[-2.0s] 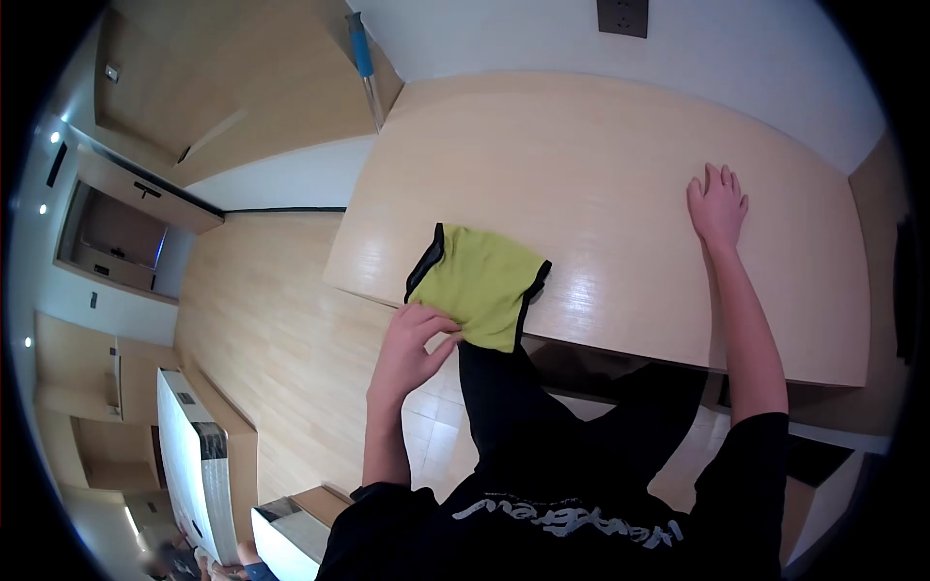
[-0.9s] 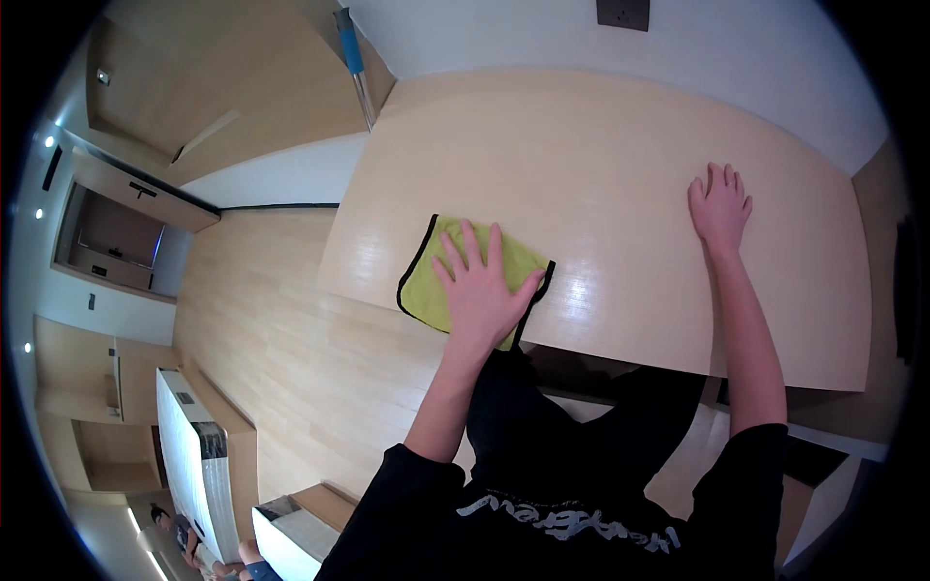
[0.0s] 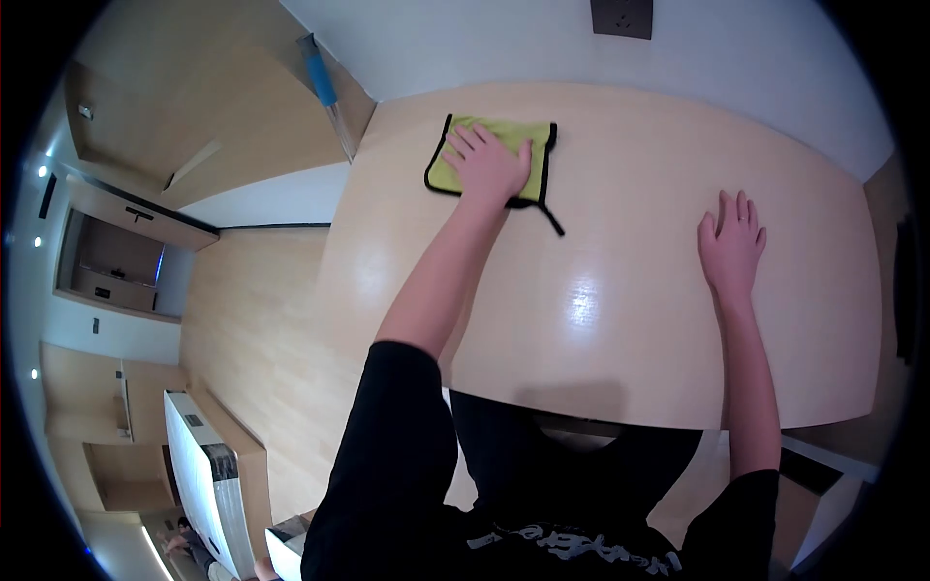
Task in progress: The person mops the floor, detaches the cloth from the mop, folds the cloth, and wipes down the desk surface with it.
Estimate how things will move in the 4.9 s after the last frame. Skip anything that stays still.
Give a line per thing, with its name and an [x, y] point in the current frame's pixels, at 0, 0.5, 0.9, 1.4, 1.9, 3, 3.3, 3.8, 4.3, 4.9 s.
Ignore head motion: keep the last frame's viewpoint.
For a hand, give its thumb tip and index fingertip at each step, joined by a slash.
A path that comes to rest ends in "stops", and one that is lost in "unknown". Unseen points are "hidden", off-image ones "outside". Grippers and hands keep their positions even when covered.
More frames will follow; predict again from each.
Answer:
green cloth with black trim: [491, 160] [498, 107] [500, 212] [438, 354] [457, 199] [559, 255] [558, 359] [590, 242] [597, 112] [627, 302]
left hand: [527, 143]/[471, 125] [524, 88]/[472, 83] [535, 211]/[500, 169] [483, 379]/[424, 332] [503, 184]/[452, 157] [601, 269]/[568, 212] [589, 420]/[576, 357] [613, 284]/[610, 216] [636, 114]/[602, 87] [669, 334]/[646, 279]

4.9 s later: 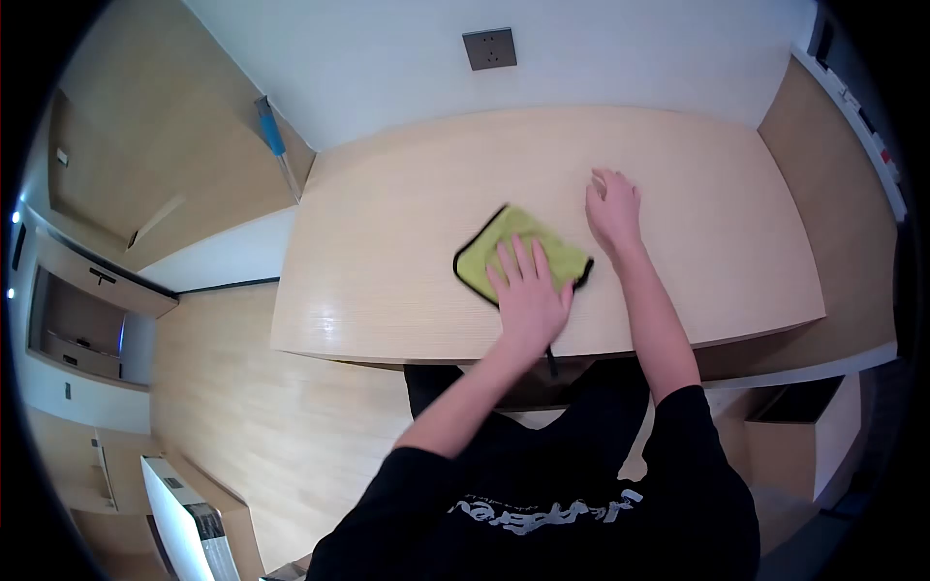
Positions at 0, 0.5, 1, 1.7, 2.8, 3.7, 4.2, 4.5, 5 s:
green cloth with black trim: [522, 261] [537, 315] [536, 327] [535, 183] [532, 131] [562, 295] [577, 273] [571, 189] [574, 140]
left hand: [567, 280]/[533, 239] [520, 322]/[517, 279] [532, 361]/[505, 315] [537, 191]/[513, 161] [534, 136]/[511, 116] [567, 315]/[538, 271] [578, 294]/[559, 249] [578, 201]/[553, 169] [578, 148]/[558, 123]
right hand: [590, 188]/[597, 172] [536, 359]/[553, 322] [548, 361]/[566, 319] [542, 189]/[560, 162] [539, 135]/[552, 114] [575, 318]/[592, 279] [589, 290]/[606, 256] [585, 195]/[594, 169] [585, 145]/[591, 123]

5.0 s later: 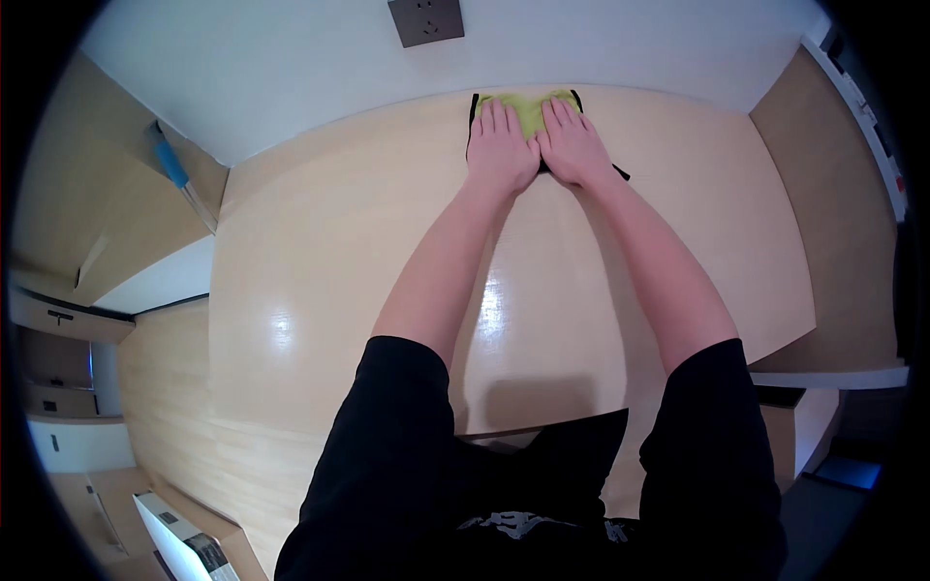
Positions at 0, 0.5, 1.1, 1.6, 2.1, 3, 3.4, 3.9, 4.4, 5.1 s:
green cloth with black trim: [527, 126] [529, 110] [525, 168] [542, 349] [556, 262] [542, 104] [550, 156] [555, 377] [570, 242] [578, 111]
left hand: [533, 137]/[506, 105] [534, 114]/[506, 87] [527, 179]/[496, 143] [549, 374]/[515, 328] [540, 292]/[525, 238] [529, 114]/[513, 87] [543, 176]/[518, 138] [545, 424]/[524, 377] [562, 249]/[543, 212] [570, 109]/[555, 88]
right hand: [541, 132]/[549, 103] [540, 112]/[549, 86] [533, 176]/[550, 141] [561, 365]/[579, 320] [551, 260]/[590, 222] [535, 100]/[566, 81] [546, 155]/[579, 125] [556, 389]/[598, 344] [571, 242]/[607, 203] [577, 107]/[602, 87]

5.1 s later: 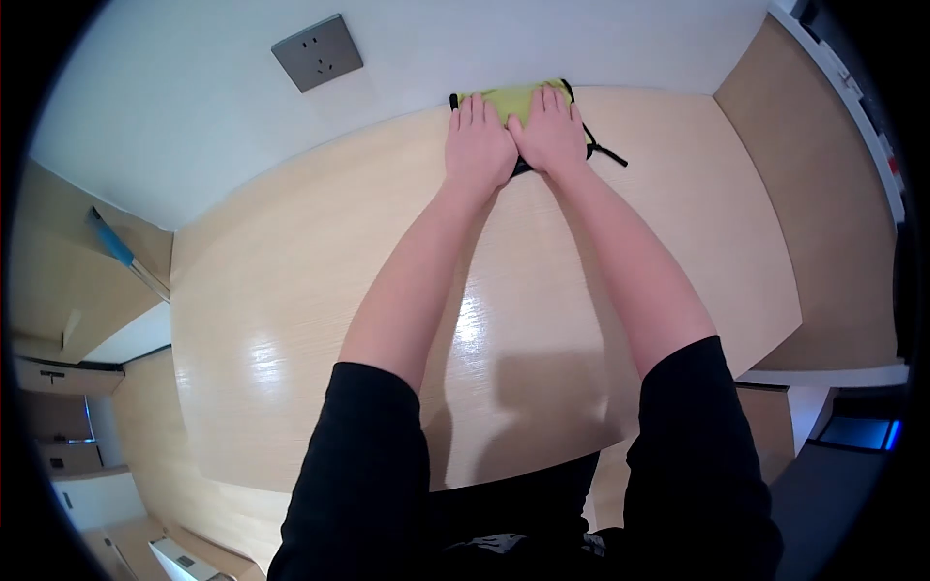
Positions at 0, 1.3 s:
green cloth with black trim: [514, 123] [532, 432]
left hand: [504, 123]/[486, 100] [517, 465]/[505, 428]
right hand: [513, 119]/[542, 90] [533, 444]/[569, 407]

